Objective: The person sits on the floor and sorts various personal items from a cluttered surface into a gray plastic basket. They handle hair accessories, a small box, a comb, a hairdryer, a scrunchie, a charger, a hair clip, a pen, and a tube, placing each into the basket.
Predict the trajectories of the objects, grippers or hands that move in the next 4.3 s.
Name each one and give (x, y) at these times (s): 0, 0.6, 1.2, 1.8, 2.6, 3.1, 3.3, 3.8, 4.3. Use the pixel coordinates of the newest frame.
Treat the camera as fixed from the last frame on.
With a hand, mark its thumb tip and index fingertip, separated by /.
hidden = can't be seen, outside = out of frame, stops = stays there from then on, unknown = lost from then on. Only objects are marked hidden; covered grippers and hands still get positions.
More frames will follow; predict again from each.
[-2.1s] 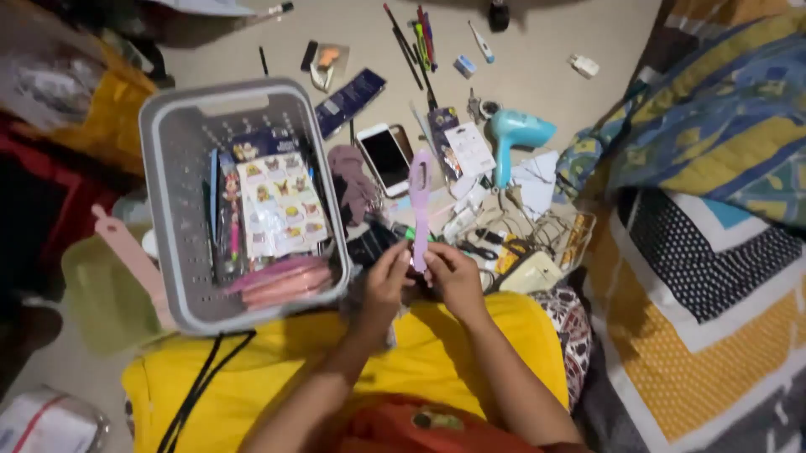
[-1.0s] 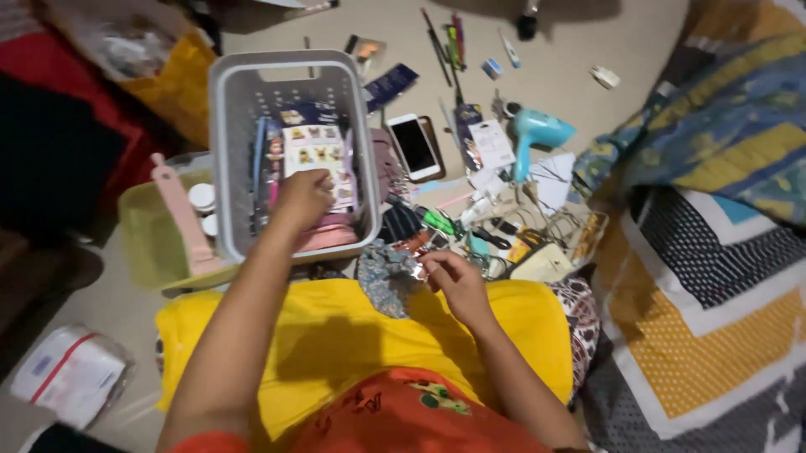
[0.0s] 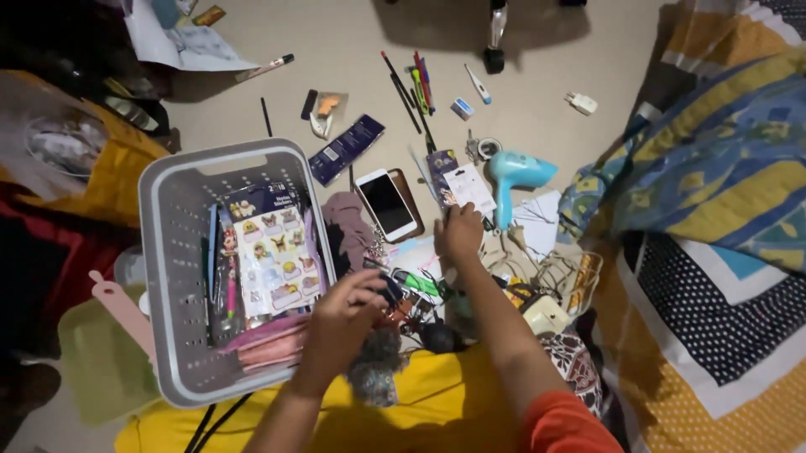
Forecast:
deer keychain on navy card: (441, 175) (433, 206) (388, 305) (396, 328) (294, 269) (288, 244) stops
Tokyo Disney Resort charm card: (469, 187) (469, 187) (469, 187) (469, 187) (469, 187) (469, 187) (469, 187) (469, 187) (466, 217)
left hand: (380, 301)/(381, 276) (388, 295)/(392, 277) (377, 354)/(377, 363) (379, 404)/(371, 388) (273, 293)/(243, 253) (286, 291)/(273, 267) (301, 294)/(290, 269) (288, 288)/(306, 287) (311, 307)/(316, 283)
right hand: (437, 218)/(454, 211) (452, 243)/(453, 248) (442, 373)/(453, 348) (430, 399)/(428, 400) (438, 348)/(428, 339) (442, 328)/(435, 321) (455, 277)/(453, 274) (438, 217)/(462, 210) (487, 233)/(482, 240)

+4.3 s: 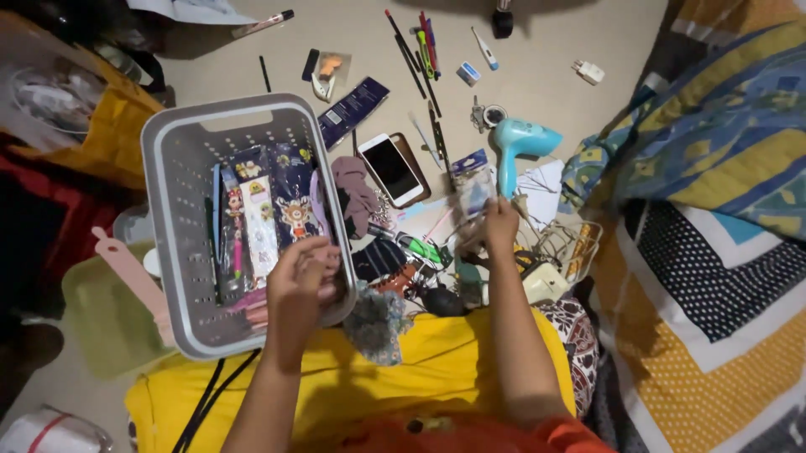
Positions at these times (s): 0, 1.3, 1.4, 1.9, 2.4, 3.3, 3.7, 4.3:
Tokyo Disney Resort charm card: (472, 182) (416, 289) (417, 289) (421, 294) (429, 293) (437, 285) (421, 298) (414, 295)
left hand: (326, 261)/(330, 238) (360, 336)/(368, 300) (360, 341)/(366, 300) (373, 361)/(368, 305) (384, 358)/(393, 329) (405, 373)/(402, 368) (392, 356)/(394, 327) (384, 344)/(394, 326)
right hand: (493, 199)/(487, 206) (450, 344)/(435, 330) (446, 348)/(434, 329) (446, 353)/(436, 327) (456, 346)/(455, 315) (454, 344)/(452, 317) (444, 355)/(444, 322) (411, 350)/(430, 354)

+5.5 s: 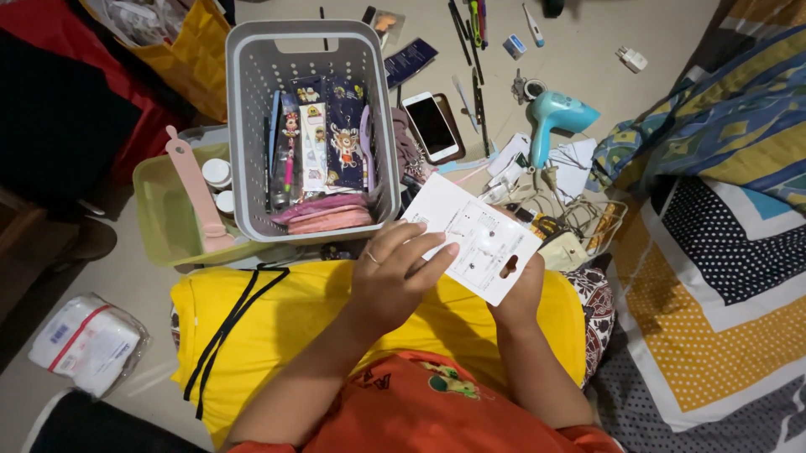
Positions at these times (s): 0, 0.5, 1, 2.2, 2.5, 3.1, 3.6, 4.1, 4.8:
Tokyo Disney Resort charm card: (471, 238) (469, 239) (469, 243) (468, 243) (470, 246) (474, 248) (458, 232) (438, 205) (338, 150)
left hand: (435, 254)/(455, 248) (440, 257)/(454, 250) (441, 258)/(455, 248) (444, 263)/(454, 251) (437, 257)/(454, 247) (437, 251)/(446, 241) (432, 246)/(437, 237) (409, 237)/(410, 223) (327, 187)/(307, 149)
right hand: (498, 240)/(472, 236) (499, 244)/(474, 240) (497, 245)/(474, 239) (497, 251)/(477, 242) (495, 249)/(476, 240) (494, 252)/(477, 241) (483, 247)/(466, 242) (485, 247)/(470, 238) (489, 240)/(478, 232)

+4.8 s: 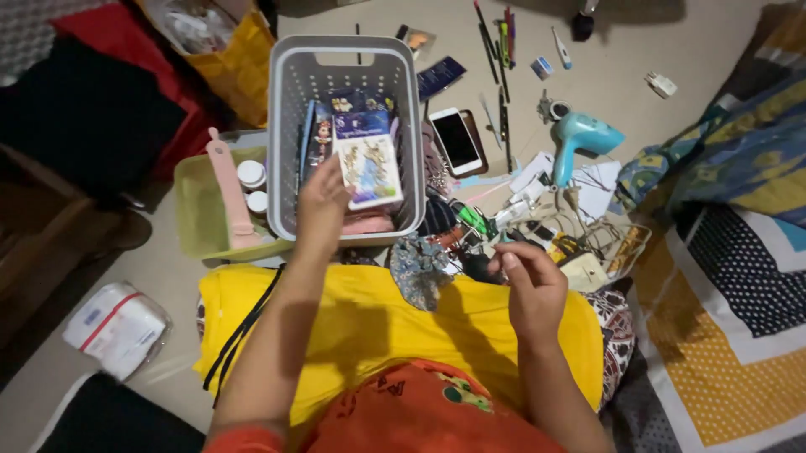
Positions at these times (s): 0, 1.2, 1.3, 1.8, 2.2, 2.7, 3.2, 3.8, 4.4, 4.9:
Tokyo Disney Resort charm card: (366, 159) (388, 158) stops
small clear packet with red item: (511, 213) (511, 213) (511, 213) (507, 215) (503, 217) (496, 242) (381, 173) (367, 179) (386, 173) (386, 173)
left hand: (351, 194)/(335, 157) (439, 214)/(441, 199) (468, 230)/(469, 219) (451, 268)/(451, 263) (454, 263)/(454, 259) (475, 273)/(473, 248) (382, 200)/(370, 188) (348, 187)/(352, 170) (375, 203)/(380, 193) (377, 196)/(376, 186)
right hand: (507, 255)/(496, 246) (608, 231)/(611, 220) (580, 221)/(579, 215) (494, 221)/(507, 218) (514, 218)/(524, 213) (505, 250)/(533, 231) (541, 233)/(552, 221) (546, 231)/(548, 224) (525, 200)/(527, 194) (522, 211)/(529, 205)

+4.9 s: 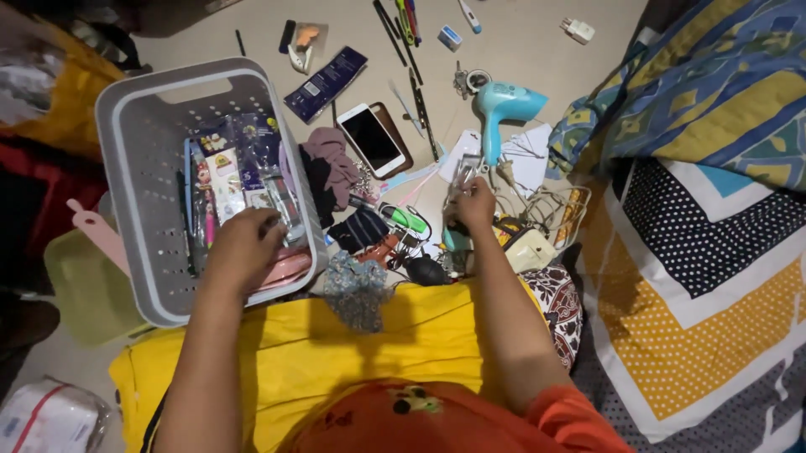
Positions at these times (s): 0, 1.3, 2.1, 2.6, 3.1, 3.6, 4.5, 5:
small clear packet with red item: (463, 180) (362, 287) (257, 206) stops
turquoise hair dryer with cord: (504, 106) (504, 106) (504, 106) (504, 106) (504, 106) (501, 129) stops
yellow SIM card package: (505, 234) (505, 234) (505, 234) (505, 234) (505, 234) (505, 234) (505, 234) (492, 245)
left hand: (281, 231)/(282, 217) (358, 291)/(360, 291) (245, 206)/(247, 204) (222, 203)/(228, 188) (320, 288)/(316, 266) (334, 298)/(331, 279) (365, 308)/(366, 291) (367, 311)/(367, 293)
right hand: (459, 197)/(464, 190) (378, 303)/(395, 292) (491, 244)/(491, 242) (503, 208)/(501, 201) (481, 210)/(482, 209) (537, 205)/(535, 199) (500, 230)/(503, 222) (480, 216)/(488, 219)

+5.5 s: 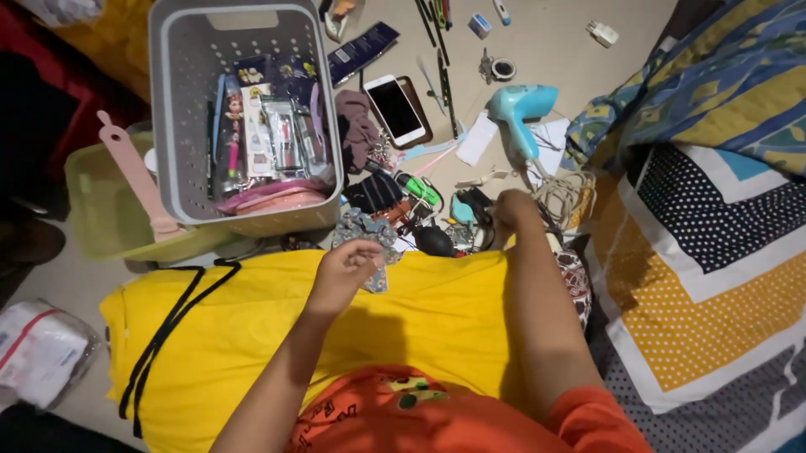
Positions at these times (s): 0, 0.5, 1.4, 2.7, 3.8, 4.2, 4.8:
yellow SIM card package: (496, 226) (439, 187) (430, 245) (431, 261) (428, 253) (428, 229) (415, 240)
left hand: (379, 263)/(380, 248) (409, 245)/(397, 213) (401, 251)/(400, 224) (394, 264)/(399, 242) (394, 266)/(398, 244) (387, 256)/(357, 205) (388, 268)/(358, 200)
right hand: (493, 214)/(496, 209) (462, 181)/(464, 190) (447, 234)/(445, 218) (451, 250)/(449, 231) (453, 244)/(449, 227) (455, 235)/(453, 227) (443, 243)/(441, 243)

